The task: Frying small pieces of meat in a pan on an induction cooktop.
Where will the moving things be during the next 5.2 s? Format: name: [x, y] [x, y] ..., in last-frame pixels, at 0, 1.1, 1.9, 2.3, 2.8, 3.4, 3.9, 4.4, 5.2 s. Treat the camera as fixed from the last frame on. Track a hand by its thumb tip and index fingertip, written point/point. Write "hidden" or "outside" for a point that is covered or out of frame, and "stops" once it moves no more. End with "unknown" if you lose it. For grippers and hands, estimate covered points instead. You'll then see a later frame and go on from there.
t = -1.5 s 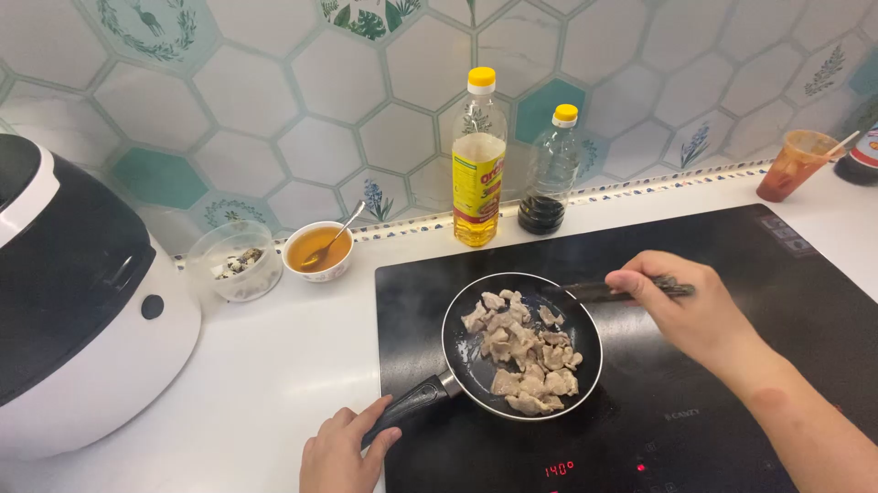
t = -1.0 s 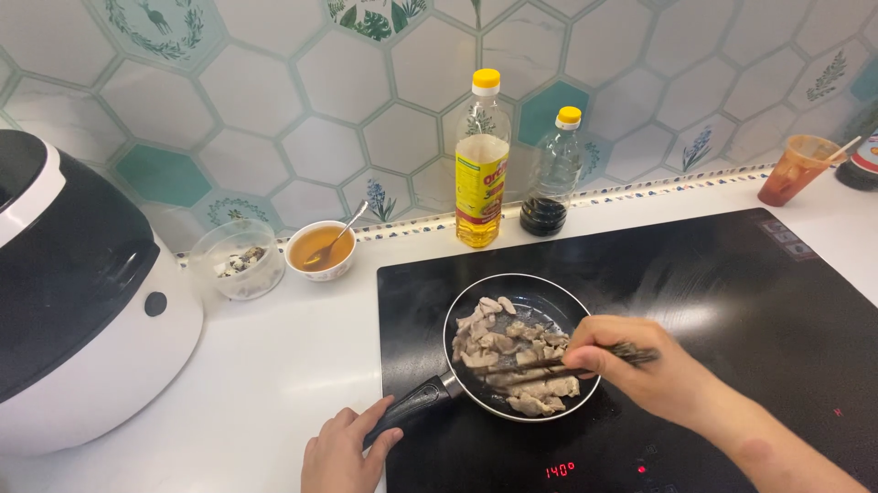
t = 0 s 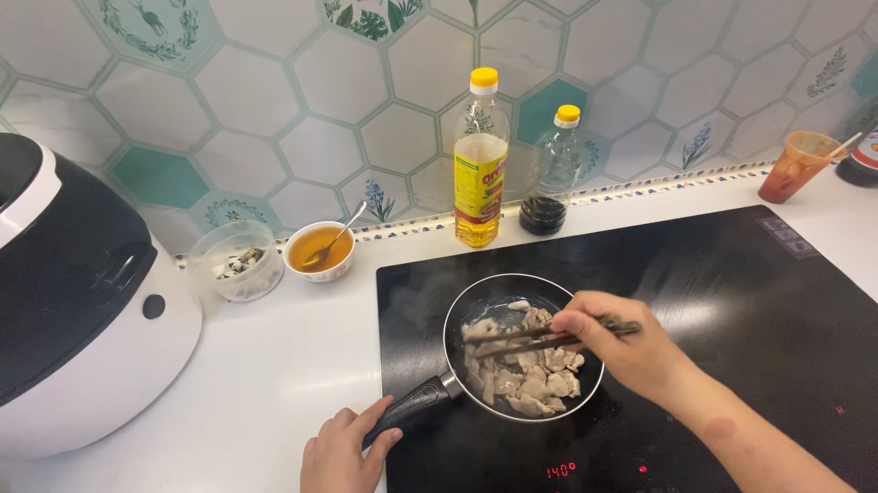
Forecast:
pair of dark chopsticks: [554, 337] [635, 306] [586, 337] [614, 320] [587, 345] [564, 333] [596, 329] [613, 333] [590, 307]
batch of small meat pieces: [523, 360] [522, 342] [516, 331] [513, 335] [513, 337] [513, 351] [533, 344] [527, 356] [528, 350]
right hand: [565, 318]/[558, 332] [646, 288]/[640, 301] [605, 324]/[601, 337] [619, 305]/[616, 316] [598, 341]/[597, 346] [579, 310]/[573, 330] [616, 306]/[605, 319] [621, 312]/[621, 329] [603, 296]/[600, 306]

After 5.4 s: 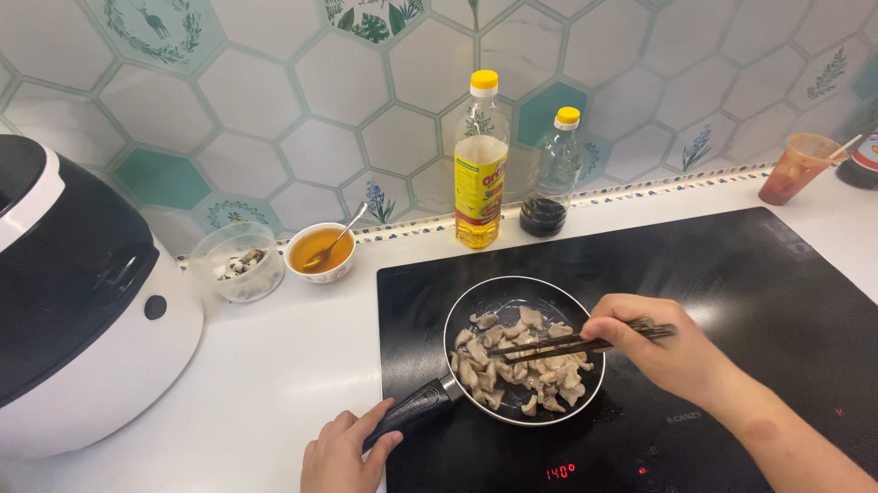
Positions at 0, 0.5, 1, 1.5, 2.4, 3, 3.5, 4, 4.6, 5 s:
pair of dark chopsticks: [583, 342] [564, 390] [622, 350] [640, 379] [617, 368] [639, 305] [594, 322] [567, 312] [593, 334] [587, 328]
batch of small meat pieces: [521, 360] [523, 353] [524, 356] [514, 359] [494, 353] [508, 347] [513, 369] [517, 361] [513, 373] [524, 353]
right hand: [594, 327]/[591, 339] [549, 437]/[578, 428] [614, 355]/[625, 352] [638, 355]/[645, 375] [631, 364]/[632, 371] [647, 285]/[641, 294] [614, 286]/[601, 305] [574, 299]/[572, 305] [599, 313]/[596, 329] [588, 326]/[590, 330]

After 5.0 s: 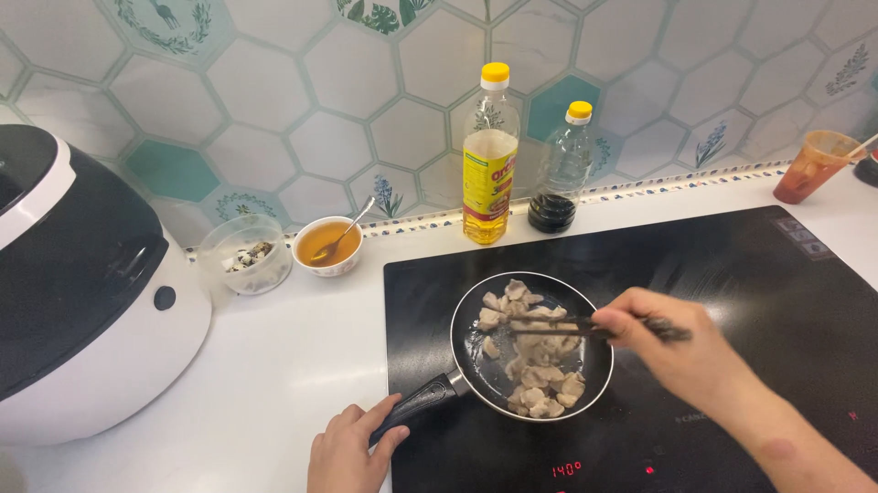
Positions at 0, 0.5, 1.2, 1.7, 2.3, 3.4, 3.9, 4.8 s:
pair of dark chopsticks: [597, 327] [582, 340] [633, 311] [593, 355] [584, 333] [605, 379] [648, 371] [631, 364]
batch of small meat pieces: [532, 351] [531, 362] [532, 349] [524, 348] [524, 360] [525, 353] [526, 348] [506, 345]
right hand: [598, 325]/[599, 329] [590, 323]/[583, 329] [641, 301]/[646, 307] [607, 363]/[603, 360] [594, 322]/[593, 330] [625, 362]/[620, 370] [643, 341]/[654, 362] [641, 346]/[641, 359]

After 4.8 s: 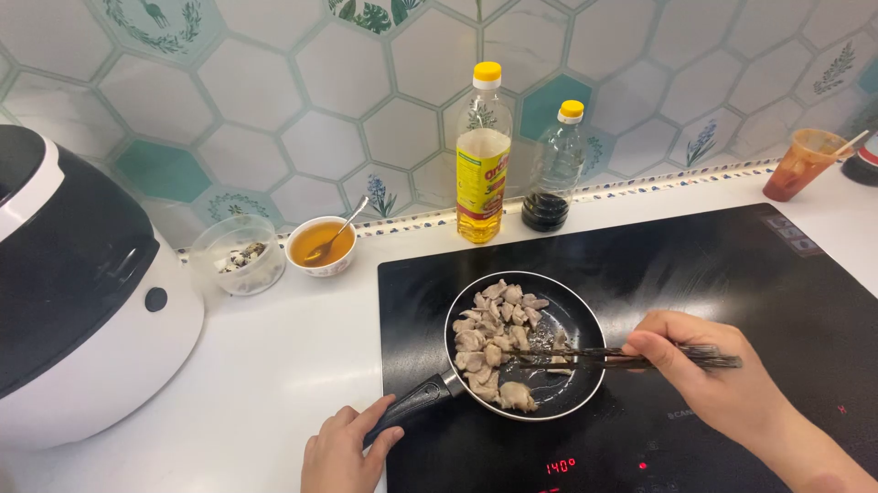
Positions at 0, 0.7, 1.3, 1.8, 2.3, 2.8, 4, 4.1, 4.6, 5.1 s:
pair of dark chopsticks: [624, 357] [621, 298] [609, 358] [608, 319] [550, 378] [624, 304] [637, 322] [664, 304] [618, 340] [628, 298]
batch of small meat pieces: [501, 341] [517, 337] [510, 347] [509, 339] [513, 340] [538, 333] [527, 339] [527, 340] [516, 346] [520, 355]
right hand: [634, 339]/[634, 353] [634, 286]/[627, 288] [610, 352]/[614, 358] [620, 310]/[621, 314] [556, 392]/[563, 386] [643, 287]/[635, 296] [651, 307]/[639, 317] [676, 283]/[666, 297] [646, 315]/[631, 332] [656, 275]/[643, 286]

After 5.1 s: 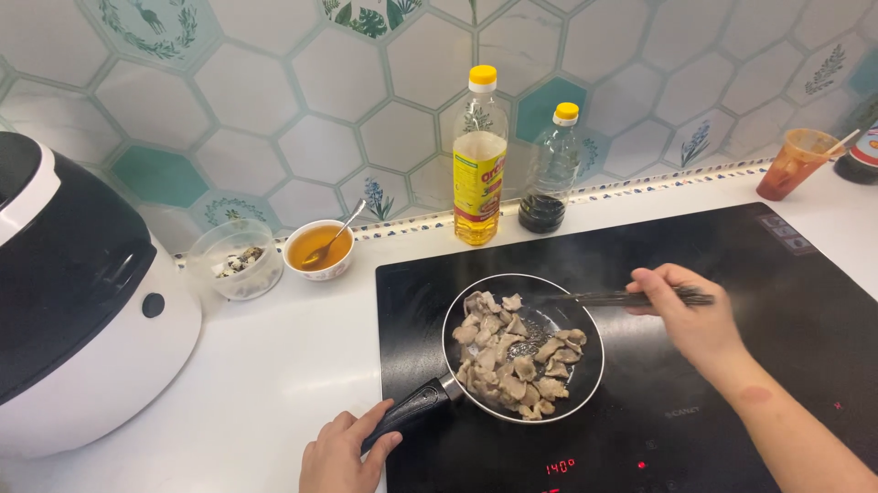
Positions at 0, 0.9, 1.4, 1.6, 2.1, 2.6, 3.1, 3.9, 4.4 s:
pair of dark chopsticks: [621, 299] [595, 308] [613, 369] [576, 345] [575, 316] [591, 387] [611, 322] [628, 313] [585, 327]
batch of small meat pieces: [516, 357] [517, 355] [502, 357] [497, 345] [498, 348] [501, 364] [515, 351] [516, 347] [518, 370]
right hand: [648, 276]/[636, 287] [601, 307]/[597, 306] [610, 330]/[612, 368] [602, 321]/[591, 338] [587, 297]/[586, 309] [599, 366]/[601, 384] [630, 301]/[630, 312] [634, 297]/[626, 309] [594, 300]/[588, 321]

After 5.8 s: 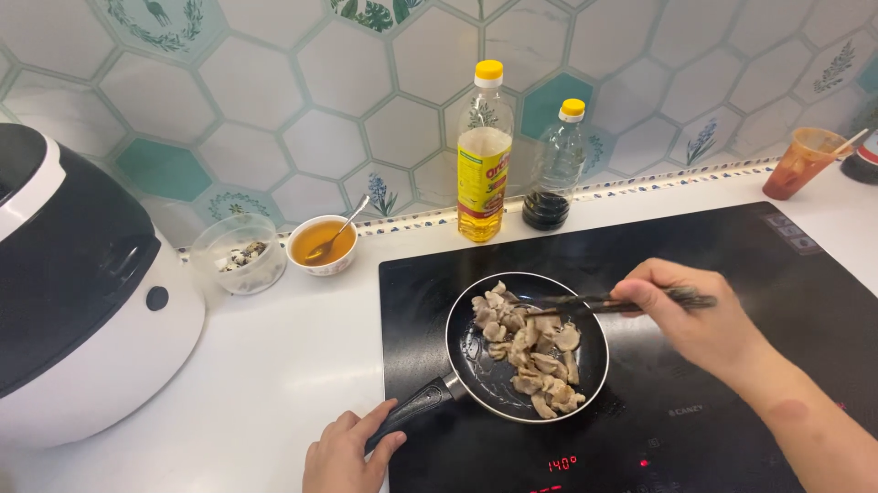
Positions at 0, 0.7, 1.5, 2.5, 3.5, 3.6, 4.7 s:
pair of dark chopsticks: [615, 303] [589, 366] [625, 358] [598, 333] [615, 354] [615, 364] [614, 343]
batch of small meat pieces: [531, 345] [527, 349] [524, 363] [529, 373] [528, 370] [529, 370] [506, 355]
right hand: [623, 291]/[614, 302] [596, 375]/[599, 371] [635, 345]/[632, 351] [605, 306]/[601, 327] [625, 334]/[626, 349] [622, 340]/[622, 359] [642, 307]/[627, 327]

